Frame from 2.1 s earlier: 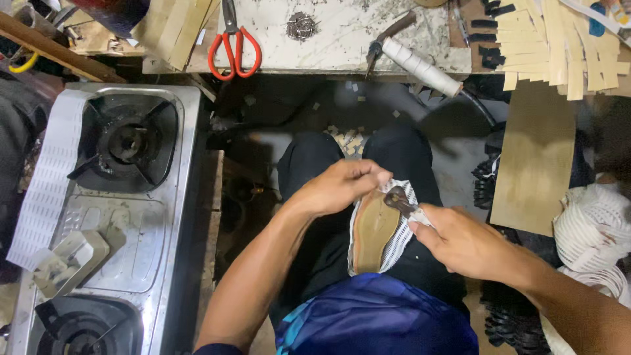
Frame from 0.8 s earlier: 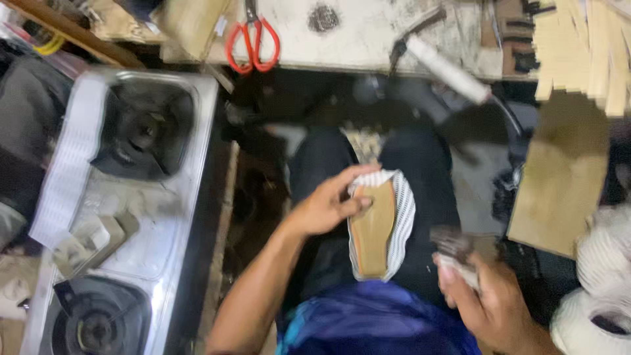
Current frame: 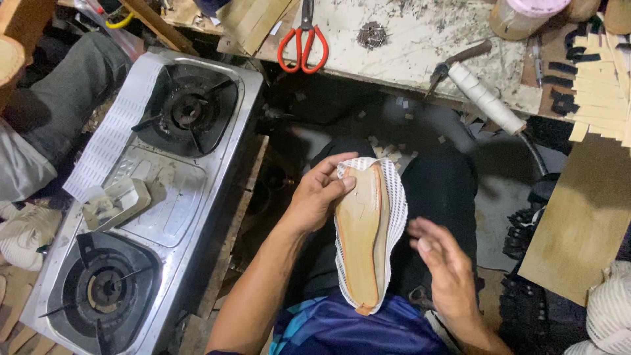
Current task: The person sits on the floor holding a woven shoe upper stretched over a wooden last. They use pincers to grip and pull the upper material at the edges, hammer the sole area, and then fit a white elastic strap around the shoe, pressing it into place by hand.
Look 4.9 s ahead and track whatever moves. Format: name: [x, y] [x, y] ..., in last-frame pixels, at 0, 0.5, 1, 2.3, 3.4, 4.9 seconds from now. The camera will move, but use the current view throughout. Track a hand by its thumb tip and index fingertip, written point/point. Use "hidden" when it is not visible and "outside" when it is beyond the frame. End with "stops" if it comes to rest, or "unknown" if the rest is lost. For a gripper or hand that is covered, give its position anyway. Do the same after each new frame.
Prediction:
white woven shoe upper on wooden last: [367, 232] [355, 239] [264, 248] [263, 252] [298, 200] [318, 182]
left hand: [352, 182]/[357, 157] [353, 220]/[331, 172] [242, 235]/[203, 214] [241, 237]/[203, 218] [275, 178]/[242, 141] [315, 226]/[303, 196]
right hand: [421, 243]/[416, 224] [369, 209]/[373, 183] [259, 213]/[252, 189] [274, 242]/[266, 222] [344, 213]/[318, 211] [351, 200]/[330, 194]

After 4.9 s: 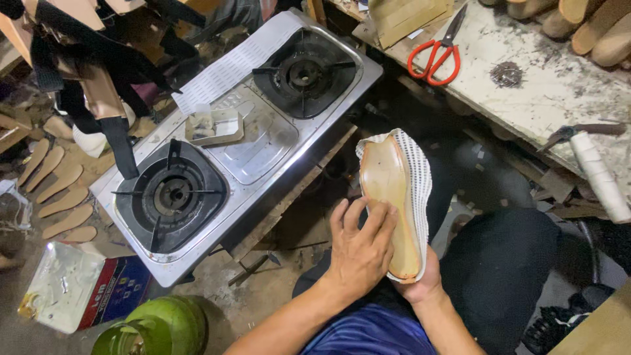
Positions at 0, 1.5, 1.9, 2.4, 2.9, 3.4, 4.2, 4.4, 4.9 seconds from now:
white woven shoe upper on wooden last: [396, 204] [368, 207] [371, 212] [403, 277] [408, 286] [407, 288] [413, 299] [420, 294] [457, 229]
metal pincers with white-wrapped handles: hidden hidden hidden hidden [451, 351] [451, 351] [451, 351] [451, 351] outside
left hand: [388, 242]/[393, 210] [357, 250]/[382, 226] [357, 208]/[346, 178] [395, 256]/[398, 229] [387, 257]/[392, 244] [386, 247]/[387, 244] [388, 252]/[454, 284] [401, 255]/[453, 272] [473, 264]/[482, 239]
right hand: [412, 233]/[394, 219] [398, 230]/[382, 224] [391, 257]/[404, 234] [436, 274]/[430, 255] [450, 285]/[448, 273] [454, 285]/[454, 278] [457, 284]/[450, 281] [463, 285]/[456, 276] outside

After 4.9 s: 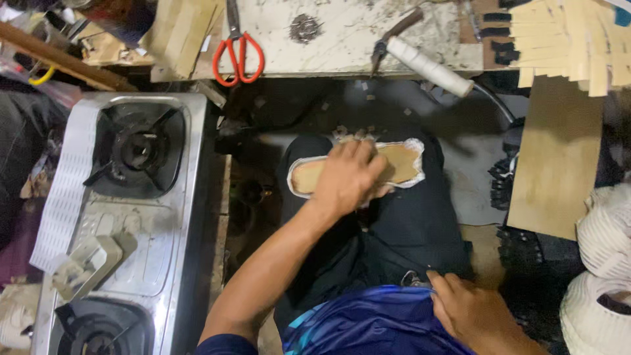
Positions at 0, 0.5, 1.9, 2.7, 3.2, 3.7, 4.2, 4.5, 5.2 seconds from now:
white woven shoe upper on wooden last: [357, 170] [357, 178] [353, 178] [365, 168] [361, 170] [359, 170] [360, 167] [351, 182] [355, 160]
metal pincers with white-wrapped handles: [418, 282] [450, 237] [420, 167] [417, 167] [412, 172] [437, 162] [410, 172] [471, 182] [355, 216]
left hand: [388, 189]/[379, 164] [387, 195]/[381, 170] [388, 187]/[381, 176] [390, 175]/[387, 164] [388, 184]/[388, 165] [385, 185]/[387, 165] [387, 186]/[387, 170] [413, 190]/[413, 147] [315, 196]/[306, 175]
right hand: [431, 306]/[430, 275] [444, 264]/[447, 245] [420, 174]/[429, 182] [416, 183]/[418, 177] [417, 187]/[425, 182] [422, 177]/[425, 180] [411, 178]/[423, 178] [461, 191]/[468, 159] [353, 223]/[345, 221]

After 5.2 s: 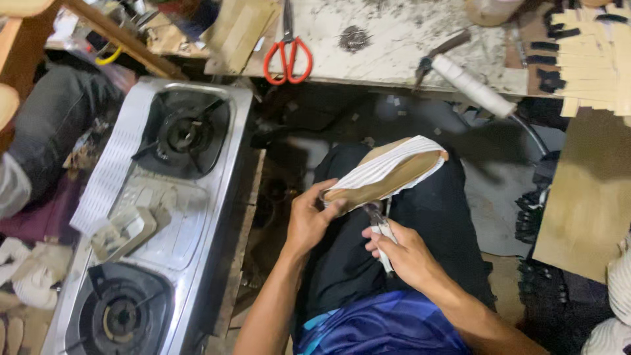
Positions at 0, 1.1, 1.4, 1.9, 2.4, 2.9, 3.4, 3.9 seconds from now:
white woven shoe upper on wooden last: [386, 174] [390, 174] [394, 175] [394, 171] [395, 171] [396, 186] [404, 195] [388, 225]
metal pincers with white-wrapped handles: [381, 229] [376, 216] [386, 218] [386, 215] [394, 211] [492, 206] [473, 249] [462, 232]
left hand: [342, 203]/[336, 182] [355, 205]/[360, 185] [359, 202]/[363, 181] [368, 197]/[362, 188] [355, 196]/[358, 171] [345, 206]/[350, 183] [350, 192]/[356, 173] [344, 205]/[353, 168]
right hand: [376, 236]/[367, 233] [384, 236]/[384, 214] [388, 234]/[382, 212] [393, 230]/[390, 209] [382, 217]/[385, 214] [482, 190]/[481, 193] [446, 240]/[466, 226] [445, 239]/[432, 231]

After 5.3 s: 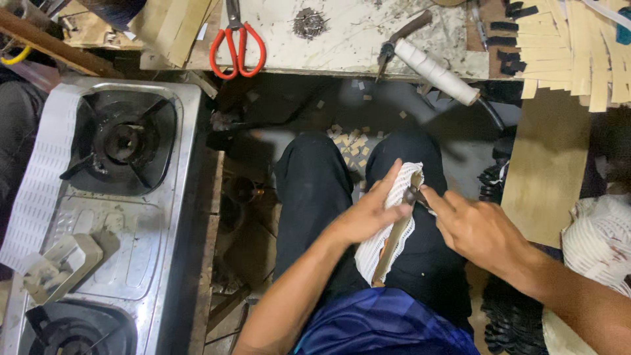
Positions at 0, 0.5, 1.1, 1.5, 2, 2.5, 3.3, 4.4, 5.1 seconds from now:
white woven shoe upper on wooden last: [388, 227] [394, 229] [394, 229] [391, 228] [393, 231] [394, 236] [387, 236] [383, 233] [426, 259]
metal pincers with white-wrapped handles: [421, 200] [436, 205] [432, 206] [422, 203] [424, 204] [427, 214] [425, 222] [418, 229] [471, 252]
left hand: [408, 210]/[398, 163] [407, 203]/[399, 167] [409, 193]/[401, 161] [405, 185]/[404, 159] [407, 189]/[407, 162] [406, 203]/[406, 173] [394, 192]/[397, 177] [372, 192]/[388, 184] [416, 251]/[426, 226]
right hand: [441, 220]/[423, 186] [437, 224]/[429, 202] [431, 221]/[426, 188] [428, 225]/[428, 191] [430, 228]/[433, 193] [432, 241]/[428, 202] [428, 247]/[427, 222] [415, 242]/[418, 249] [486, 280]/[489, 273]

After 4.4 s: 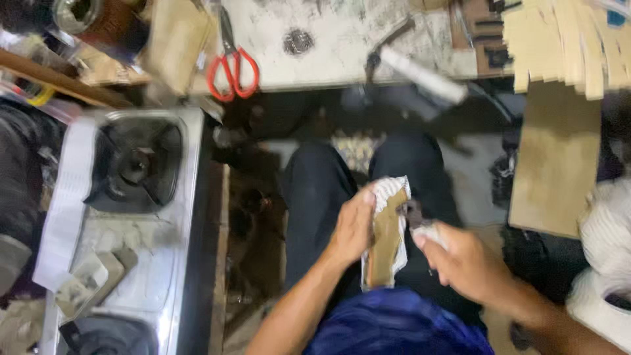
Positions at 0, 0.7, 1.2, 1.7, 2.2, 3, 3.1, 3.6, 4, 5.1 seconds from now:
white woven shoe upper on wooden last: [385, 233] [425, 256] [406, 248] [384, 215] [365, 186] [351, 197] [351, 201] [346, 200] [352, 202] [357, 212]
metal pincers with white-wrapped handles: [422, 227] [473, 246] [448, 241] [417, 183] [394, 159] [373, 205] [388, 203] [381, 196] [385, 211] [387, 241]
left hand: [370, 193]/[387, 183] [414, 249]/[424, 223] [395, 235]/[406, 210] [356, 202]/[367, 160] [334, 188]/[341, 137] [335, 191]/[340, 169] [348, 198]/[342, 165] [345, 205]/[347, 167] [348, 205]/[344, 172] [355, 232]/[351, 198]
right hand: [420, 240]/[424, 247] [489, 274]/[492, 266] [450, 258]/[438, 222] [436, 213]/[412, 166] [427, 189]/[390, 136] [383, 224]/[371, 182] [392, 225]/[377, 206] [403, 216]/[372, 175] [389, 232]/[375, 211] [400, 261]/[383, 260]

